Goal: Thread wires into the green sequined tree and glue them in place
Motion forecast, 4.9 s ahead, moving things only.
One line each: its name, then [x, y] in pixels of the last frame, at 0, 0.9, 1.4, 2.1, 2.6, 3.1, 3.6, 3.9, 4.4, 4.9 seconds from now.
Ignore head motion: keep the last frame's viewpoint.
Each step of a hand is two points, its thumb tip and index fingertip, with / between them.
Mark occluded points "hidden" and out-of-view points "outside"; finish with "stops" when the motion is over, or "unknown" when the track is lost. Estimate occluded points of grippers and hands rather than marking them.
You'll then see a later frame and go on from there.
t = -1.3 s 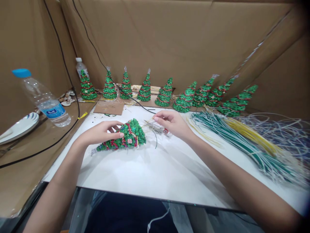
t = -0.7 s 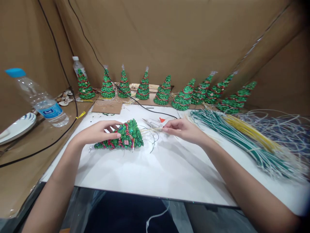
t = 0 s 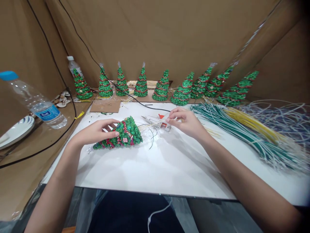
green sequined tree: [123, 135] [137, 131] [137, 130] [137, 131] [137, 130] [137, 131] [134, 132] stops
thin yellow wires: [153, 125] [157, 124] [158, 124] [158, 124] [159, 124] [161, 124] [161, 124] [159, 124] [157, 125] [151, 123]
left hand: [120, 133]/[121, 125] [132, 137]/[134, 139] [132, 137]/[135, 135] [131, 136]/[136, 135] [131, 135]/[136, 134] [134, 136]/[139, 129] [135, 135]/[145, 124] [136, 137]/[144, 128] [137, 135]/[141, 132] [134, 134]/[143, 132]
right hand: [165, 120]/[168, 123] [169, 120]/[168, 125] [168, 122]/[168, 125] [168, 123]/[168, 126] [168, 123]/[168, 126] [169, 123]/[169, 126] [170, 122]/[169, 126] [170, 122]/[168, 126] [170, 122]/[167, 125] [171, 118]/[165, 116]

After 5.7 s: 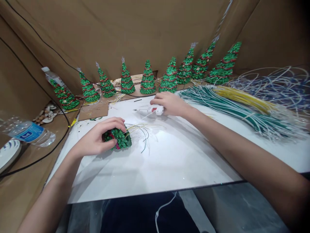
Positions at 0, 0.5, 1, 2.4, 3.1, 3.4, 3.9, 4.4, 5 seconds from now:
green sequined tree: [118, 138] [116, 132] stops
white hot glue gun: [153, 111] [169, 103] [161, 131] [152, 136] stops
left hand: [115, 140]/[126, 134] [118, 135]/[119, 119] [119, 135]/[118, 117] [120, 137]/[119, 120] [119, 137]/[120, 121] [119, 137]/[120, 121] [118, 136]/[120, 121] [119, 136]/[121, 122] [120, 136]/[121, 125]
right hand: [156, 108]/[152, 105] [167, 101]/[169, 98] [154, 115]/[159, 115] [151, 119]/[154, 123] [151, 119]/[154, 123] [151, 119]/[154, 123] [153, 117]/[155, 123] [154, 117]/[156, 121] [155, 117]/[156, 121]

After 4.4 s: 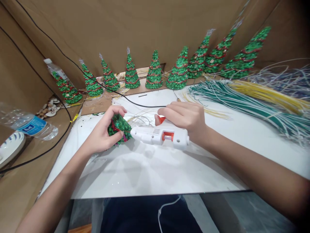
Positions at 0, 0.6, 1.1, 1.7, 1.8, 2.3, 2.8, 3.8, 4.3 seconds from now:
left hand: [121, 133]/[124, 118] [123, 133]/[124, 121] [123, 132]/[125, 122] [125, 132]/[125, 123] [124, 132]/[124, 123] [124, 132]/[123, 124] [120, 133]/[122, 120] [117, 131]/[120, 118] [117, 130]/[119, 118]
right hand: [163, 113]/[163, 118] [163, 113]/[164, 118] [161, 112]/[164, 117] [159, 113]/[164, 117] [158, 113]/[164, 117] [159, 113]/[164, 116] [157, 114]/[164, 117] [154, 116]/[158, 118] [156, 116]/[156, 120]

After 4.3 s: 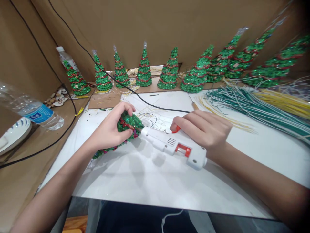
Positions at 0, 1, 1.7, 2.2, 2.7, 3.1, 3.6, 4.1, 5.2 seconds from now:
green sequined tree: [125, 127] [126, 127] [126, 130] [127, 131] [128, 131] [126, 131] [123, 134] stops
white hot glue gun: [174, 145] [176, 140] [193, 112] [182, 109] [176, 113] [174, 110] stops
thin yellow wires: [146, 115] [146, 115] [146, 115] [146, 115] [146, 115] [142, 123] [151, 125] [160, 126] [165, 130]
left hand: [128, 130]/[132, 118] [129, 130]/[132, 118] [130, 132]/[131, 118] [130, 134]/[130, 121] [128, 134]/[132, 123] [129, 135]/[131, 124] [125, 137]/[127, 129] [127, 135]/[129, 129] [126, 136]/[124, 131]
right hand: [175, 120]/[174, 124] [174, 122]/[175, 122] [187, 114]/[189, 112] [197, 108]/[195, 100] [195, 114]/[185, 107] [150, 121]/[140, 124] [134, 134]/[135, 136] [133, 132]/[134, 136] [131, 132]/[132, 135]

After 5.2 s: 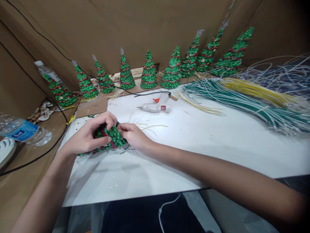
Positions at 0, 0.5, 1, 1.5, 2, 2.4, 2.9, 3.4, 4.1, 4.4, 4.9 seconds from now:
thin yellow wires: [148, 126] [150, 126] [150, 126] [150, 126] [150, 126] [151, 126] [150, 126] [150, 126] [149, 127] [147, 128] [136, 127]
right hand: [117, 133]/[118, 136] [116, 131]/[116, 133] [115, 132]/[116, 135] [115, 131]/[116, 135] [115, 131]/[115, 134] [115, 132]/[115, 135] [115, 132]/[115, 135] [115, 132]/[115, 135] [115, 132]/[112, 134] [115, 131]/[111, 133] [117, 129]/[112, 130]

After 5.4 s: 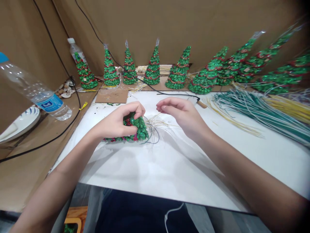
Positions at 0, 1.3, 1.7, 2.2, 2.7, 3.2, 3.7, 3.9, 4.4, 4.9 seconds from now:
green sequined tree: [132, 128] [129, 126] [128, 125] [127, 125] [126, 123] stops
white hot glue gun: [182, 110] [182, 110] [180, 110] [180, 110] [186, 91] [205, 92] [182, 112] [182, 113] stops
left hand: [133, 129]/[132, 119] [128, 129]/[131, 117] [129, 130]/[138, 114] [133, 134]/[141, 111] [135, 130]/[137, 107] [136, 127]/[132, 95] [137, 127]/[133, 96] stops
right hand: [160, 108]/[157, 106] [196, 102]/[184, 97] [197, 109]/[179, 107] [191, 107]/[178, 104] [193, 96]/[186, 91] [183, 98]/[202, 93] [192, 103]/[191, 106] [192, 102]/[193, 107] [186, 100]/[189, 107] [185, 100]/[189, 108]

